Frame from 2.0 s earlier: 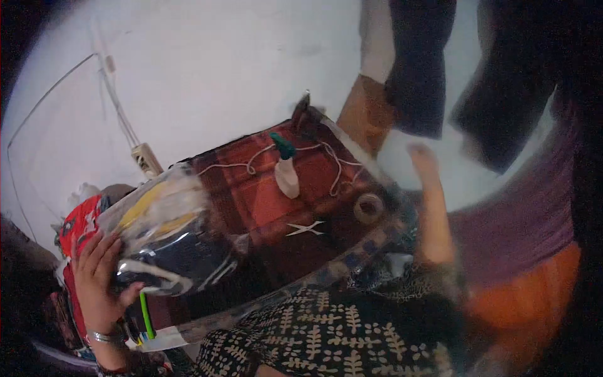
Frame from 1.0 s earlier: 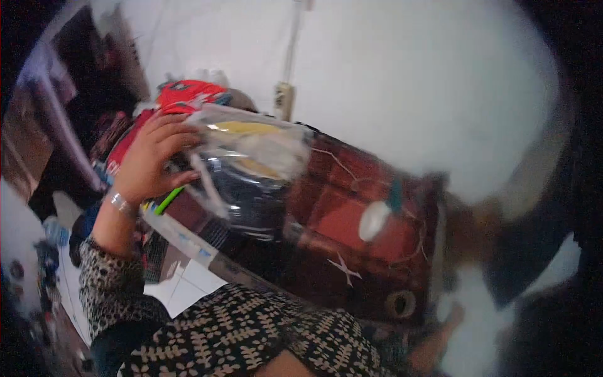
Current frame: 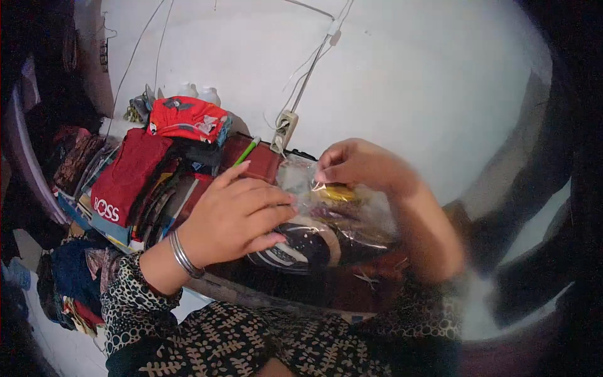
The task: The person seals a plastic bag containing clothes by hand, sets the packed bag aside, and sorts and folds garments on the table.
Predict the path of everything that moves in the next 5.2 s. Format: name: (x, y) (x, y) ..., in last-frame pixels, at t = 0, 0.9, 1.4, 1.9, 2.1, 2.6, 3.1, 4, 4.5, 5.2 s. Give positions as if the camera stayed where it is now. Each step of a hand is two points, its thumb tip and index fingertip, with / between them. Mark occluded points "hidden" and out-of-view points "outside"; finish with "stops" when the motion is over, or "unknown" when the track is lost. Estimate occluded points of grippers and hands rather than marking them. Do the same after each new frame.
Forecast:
clear plastic bag of folded clothes: (325, 219) (336, 221) (342, 220) (336, 233) (339, 258) (307, 298) (300, 300) (304, 260) (324, 245) (335, 303)
left hand: (279, 239)/(288, 214) (283, 245)/(292, 219) (283, 246)/(294, 218) (283, 265)/(272, 205) (278, 283)/(250, 233) (251, 347)/(252, 334) (249, 326)/(258, 316) (284, 226)/(296, 231) (279, 263)/(278, 216) (257, 322)/(233, 257)
right hand: (320, 178)/(322, 181) (306, 177)/(302, 150) (305, 166)/(312, 167) (315, 167)/(334, 181) (383, 193)/(380, 204) (361, 308)/(332, 309) (348, 323)/(325, 313) (354, 247)/(332, 238) (373, 264)/(349, 250) (419, 338)/(427, 307)

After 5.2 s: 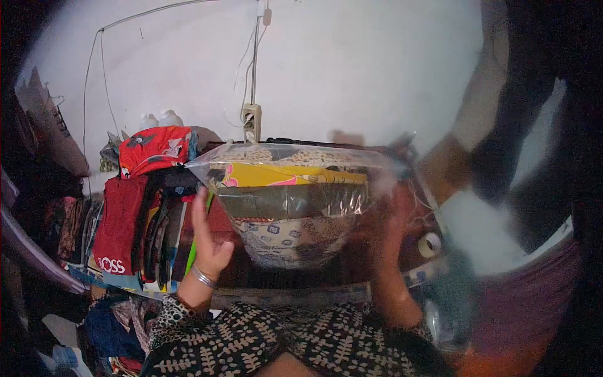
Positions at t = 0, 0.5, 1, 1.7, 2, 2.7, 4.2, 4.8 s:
clear plastic bag of folded clothes: (292, 203) (291, 206) (282, 197) (281, 192) (305, 190) (386, 193) (274, 186) (273, 180)
left hand: (235, 239)/(202, 195) (365, 199)/(357, 152) (376, 185)/(374, 151) (356, 167)/(363, 135) (359, 180)/(354, 144) (363, 173)/(338, 141) (308, 126)/(311, 84) (288, 120)/(304, 68)
right hand: (391, 209)/(392, 189) (392, 174)/(397, 150) (402, 162)/(374, 144) (379, 160)/(360, 133) (393, 217)/(390, 158) (443, 225)/(446, 227) (389, 201)/(373, 194) (327, 108)/(330, 114)

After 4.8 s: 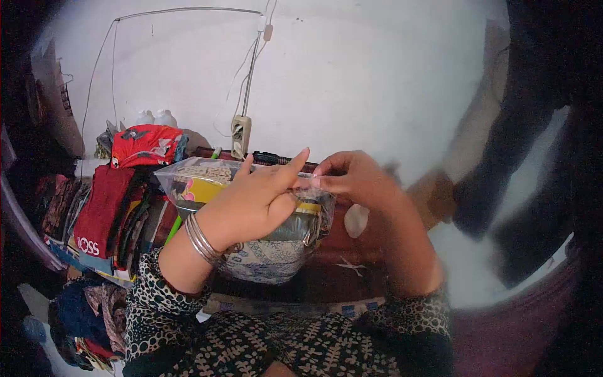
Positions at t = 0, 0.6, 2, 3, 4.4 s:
clear plastic bag of folded clothes: (264, 219) (262, 215) (255, 210) (240, 216) (225, 221)
left hand: (284, 199)/(303, 149) (287, 197)/(302, 152) (291, 226)/(304, 196) (168, 174)/(173, 189) (200, 189)/(197, 182)
right hand: (315, 184)/(316, 183) (309, 195)/(315, 182) (303, 169)/(306, 172) (228, 245)/(215, 196) (223, 187)/(225, 180)

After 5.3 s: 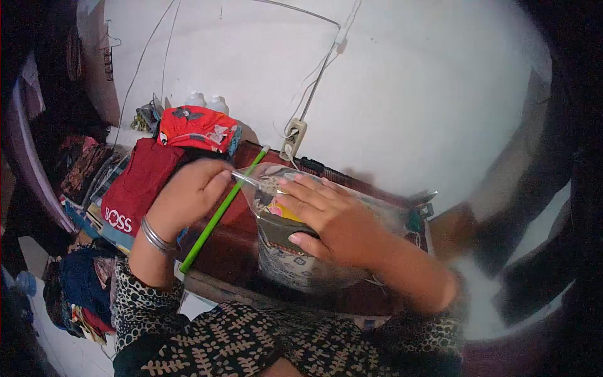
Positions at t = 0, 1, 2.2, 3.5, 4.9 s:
clear plastic bag of folded clothes: (316, 231) (320, 235) (317, 230) (321, 234) (336, 238)
left hand: (231, 179)/(230, 178) (264, 188)/(267, 165) (268, 216)/(275, 174) (281, 250)/(294, 191) (282, 260)/(302, 201)
right hand: (300, 239)/(282, 198) (286, 254)/(276, 207) (297, 237)/(287, 209) (453, 277)/(452, 278) (451, 261)/(451, 259)

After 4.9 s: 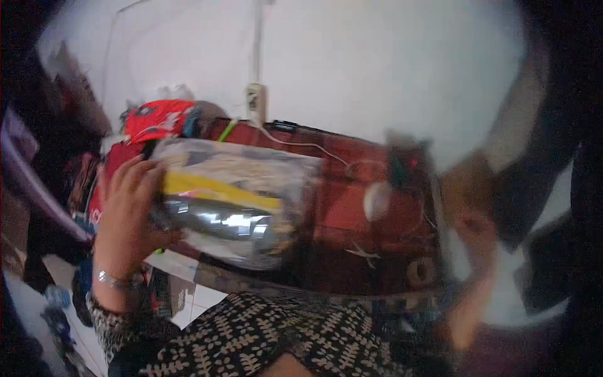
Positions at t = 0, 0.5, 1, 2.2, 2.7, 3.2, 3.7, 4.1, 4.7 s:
clear plastic bag of folded clothes: (236, 203) (193, 187) (182, 194) (177, 182) (233, 192) (276, 176) (261, 186) (237, 207) (235, 212)
left hand: (167, 234)/(161, 164) (186, 224)/(156, 139) (165, 214)/(136, 138) (166, 217)/(138, 146) (190, 242)/(172, 168) (224, 205)/(222, 164) (207, 176)/(211, 162) (197, 192)/(212, 196) (196, 240)/(213, 238)
right hand: (455, 224)/(457, 220) (170, 197)/(187, 189) (179, 140)/(200, 139) (160, 205)/(161, 150) (378, 237)/(401, 193) (330, 186)/(317, 179) (314, 190)/(298, 191) (282, 202)/(265, 214) (287, 230)/(274, 231)

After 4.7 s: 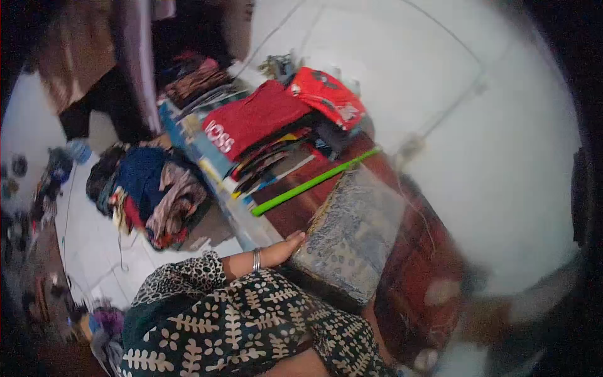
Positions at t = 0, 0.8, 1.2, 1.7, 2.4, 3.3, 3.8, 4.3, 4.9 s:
clear plastic bag of folded clothes: (351, 234) (334, 244) (352, 248) (351, 267) (323, 250) (311, 230) (313, 229) (301, 234) hidden
roll of clear tape: (426, 360) (426, 360) (426, 360) (426, 360) (402, 336) (359, 277) stops
metal scissors: (424, 332) (424, 332) (424, 332) (424, 332) (424, 332) (370, 318) (347, 340) stops
white iron power cord: (437, 258) (437, 258) (437, 258) (437, 258) (437, 258) (437, 258) (405, 248) (399, 261) (399, 261)
left hand: (302, 234)/(309, 238) (286, 284)/(290, 278) (292, 268)/(295, 259) (321, 254)/(323, 250) (300, 235)/(301, 217) (291, 222)/(293, 203) (289, 225)/(290, 204) (273, 234)/(277, 211) unknown
right hand: (381, 278)/(365, 270) (360, 274)/(352, 266) (372, 271)/(371, 263) (393, 312)/(400, 309) (397, 335)/(401, 332) (371, 322)/(382, 317) (418, 310)/(422, 310) (449, 299)/(453, 303) (414, 304)/(416, 306)

